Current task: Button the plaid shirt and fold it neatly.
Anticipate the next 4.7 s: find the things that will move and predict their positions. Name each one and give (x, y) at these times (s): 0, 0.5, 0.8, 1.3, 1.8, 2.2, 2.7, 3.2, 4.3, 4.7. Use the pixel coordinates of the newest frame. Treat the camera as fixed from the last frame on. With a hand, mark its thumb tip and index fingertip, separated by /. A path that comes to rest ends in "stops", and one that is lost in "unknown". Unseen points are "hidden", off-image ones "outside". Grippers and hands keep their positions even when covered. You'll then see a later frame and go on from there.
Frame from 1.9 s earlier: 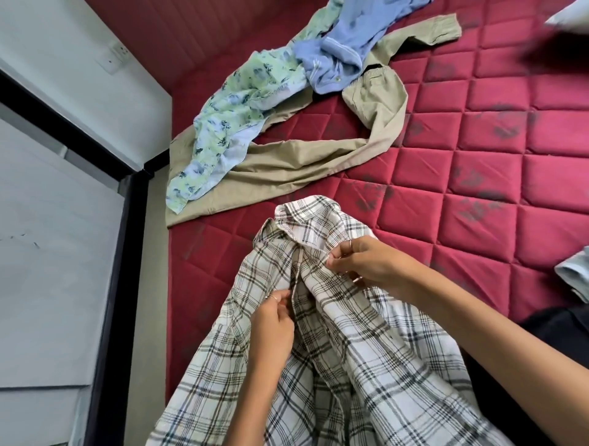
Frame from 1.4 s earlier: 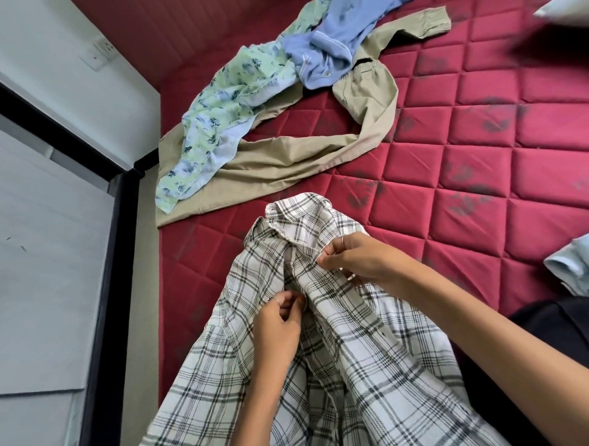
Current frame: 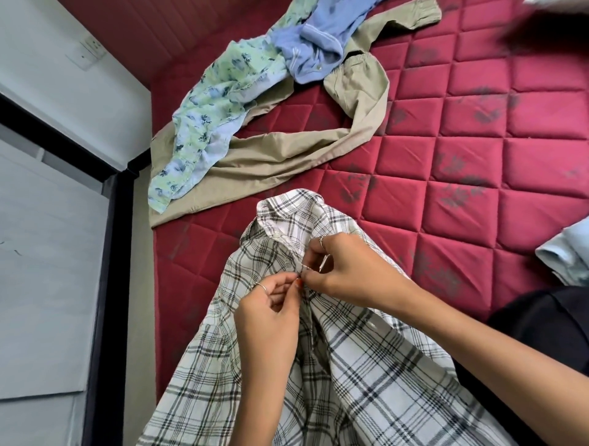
left hand: (296, 280)/(301, 273) (297, 280)/(302, 273) (296, 277)/(301, 270) (293, 279)/(295, 269) (295, 279)/(294, 271) (294, 273)/(296, 264) (295, 268)/(293, 264) (290, 282)/(283, 274) (299, 289)/(298, 281) (285, 268)/(284, 280)

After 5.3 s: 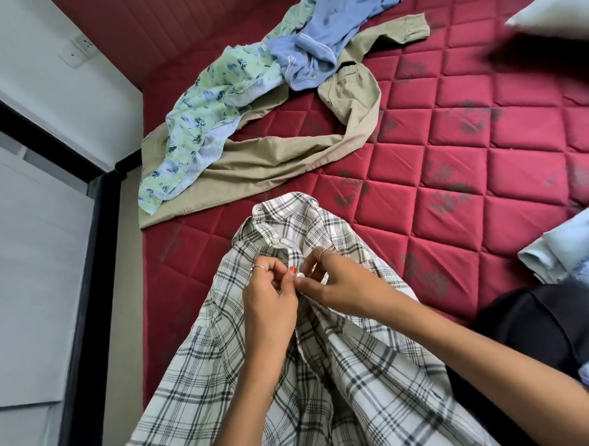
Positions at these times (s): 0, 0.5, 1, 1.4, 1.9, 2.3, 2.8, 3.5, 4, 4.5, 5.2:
white plaid shirt: (308, 351) (302, 377) (343, 386) (350, 402) outside outside outside outside outside outside outside
left hand: (288, 270)/(288, 272) (283, 289)/(281, 287) (310, 342)/(319, 336) (304, 346)/(306, 340) (288, 409)/(282, 415) (284, 434)/(279, 427) (292, 426)/(288, 421) outside/(287, 434) outside/(287, 428) outside (281, 442)/outside
right hand: (293, 277)/(303, 274) (306, 307)/(315, 310) (345, 329)/(335, 323) (344, 332)/(348, 339) (314, 399)/(334, 431) (288, 413)/(301, 421) (297, 409)/(306, 422) (300, 429)/outside outside outside (309, 426)/outside

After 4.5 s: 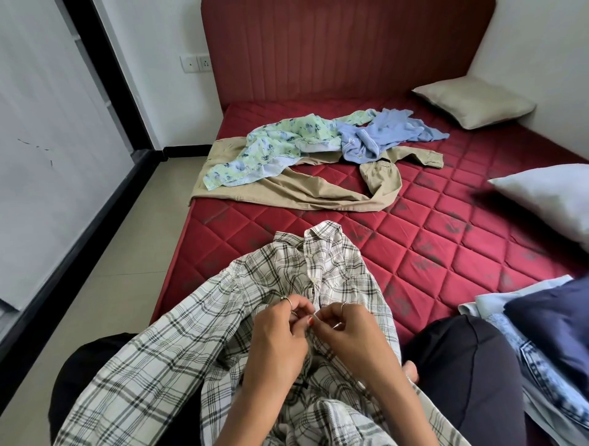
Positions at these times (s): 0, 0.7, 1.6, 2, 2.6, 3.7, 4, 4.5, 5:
left hand: (307, 314)/(317, 310) (310, 309)/(312, 312) (307, 320)/(309, 321) (312, 309)/(312, 316) (306, 311)/(307, 311) (318, 302)/(317, 310) (313, 302)/(314, 301) (311, 308)/(308, 297) (309, 307)/(306, 303)
right hand: (310, 318)/(311, 326) (322, 314)/(314, 319) (310, 312)/(307, 318) (311, 310)/(314, 324) (319, 306)/(311, 317) (313, 313)/(314, 319) (312, 315)/(317, 318) (316, 313)/(317, 315) (320, 323)/(320, 319)

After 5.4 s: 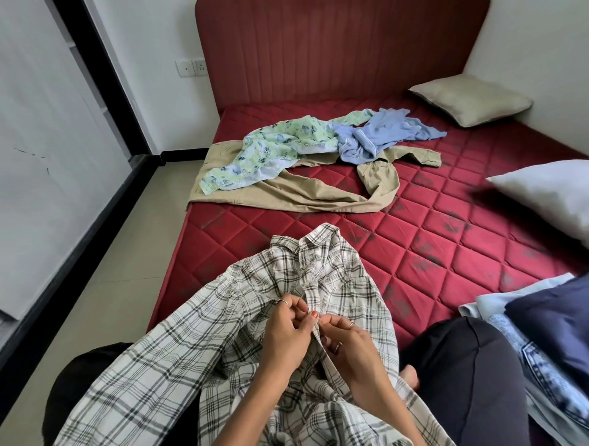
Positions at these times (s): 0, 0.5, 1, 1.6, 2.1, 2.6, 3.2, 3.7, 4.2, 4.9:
white plaid shirt: (311, 368) (311, 365) (313, 360) (311, 352) (320, 363) (322, 371) (321, 411) (327, 410) (327, 408) (331, 401)
left hand: (312, 314)/(308, 311) (311, 308)/(311, 299) (335, 292)/(337, 289) (327, 287)/(327, 285) (320, 351)/(319, 337) (319, 351)/(323, 343) (337, 343)/(340, 338) (337, 339)/(341, 334) (337, 342)/(341, 334) (335, 335)/(338, 327)
right hand: (317, 329)/(315, 324) (306, 326)/(316, 319) (344, 329)/(352, 342) (347, 342)/(352, 345) (353, 352)/(354, 348) (347, 349)/(355, 358) (337, 340)/(350, 345) (339, 337)/(349, 346) (339, 335)/(344, 344) (339, 327)/(336, 336)

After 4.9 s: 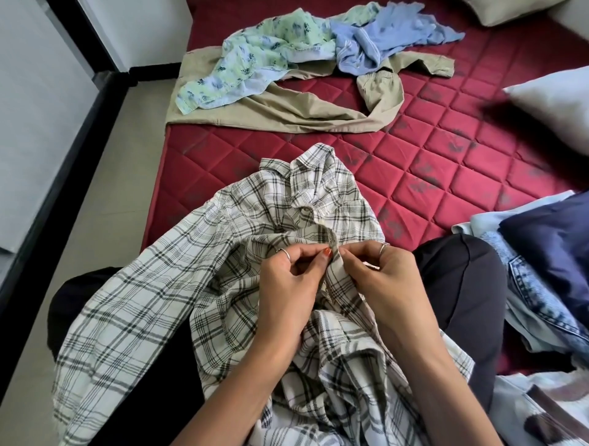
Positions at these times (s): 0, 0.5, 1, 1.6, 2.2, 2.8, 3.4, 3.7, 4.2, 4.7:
white plaid shirt: (320, 311) (323, 315) (317, 318) (315, 316) (315, 311) (320, 313) (320, 311) (315, 305) (310, 289) (314, 289)
left hand: (326, 251)/(330, 243) (335, 243)/(338, 245) (319, 246)/(316, 243) (311, 252)/(302, 254) (319, 248)/(308, 251) (317, 249)/(329, 269) (330, 239)/(336, 257) (337, 227)/(333, 256) (351, 199)/(331, 227) (346, 229)/(345, 235)
right hand: (330, 242)/(327, 253) (328, 249)/(331, 260) (324, 264)/(322, 264) (322, 259)/(320, 261) (326, 261)/(327, 261) (327, 258)/(327, 254) (334, 253)/(333, 252) (334, 258)/(341, 253) (371, 257)/(372, 271) (391, 256)/(382, 274)

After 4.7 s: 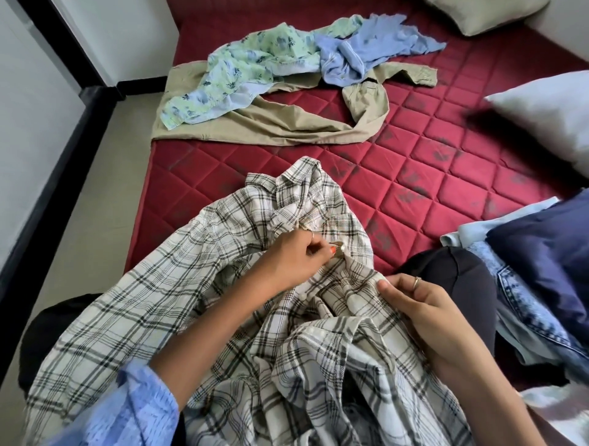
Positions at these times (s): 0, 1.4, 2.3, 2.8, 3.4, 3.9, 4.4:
white plaid shirt: (299, 313) (295, 324) (290, 302) (302, 309) (304, 316) (300, 314) (299, 313)
left hand: (331, 248)/(331, 253) (298, 276)/(304, 275) (327, 238)/(330, 231) (322, 243)/(330, 235) (323, 246)/(333, 241) (320, 241)/(325, 235) (313, 245)/(316, 239)
right hand: (375, 279)/(368, 295) (361, 287)/(360, 290) (333, 213)/(344, 233) (332, 242)/(338, 249) (324, 246)/(328, 253) (338, 236)/(324, 265) (316, 250)/(316, 255)

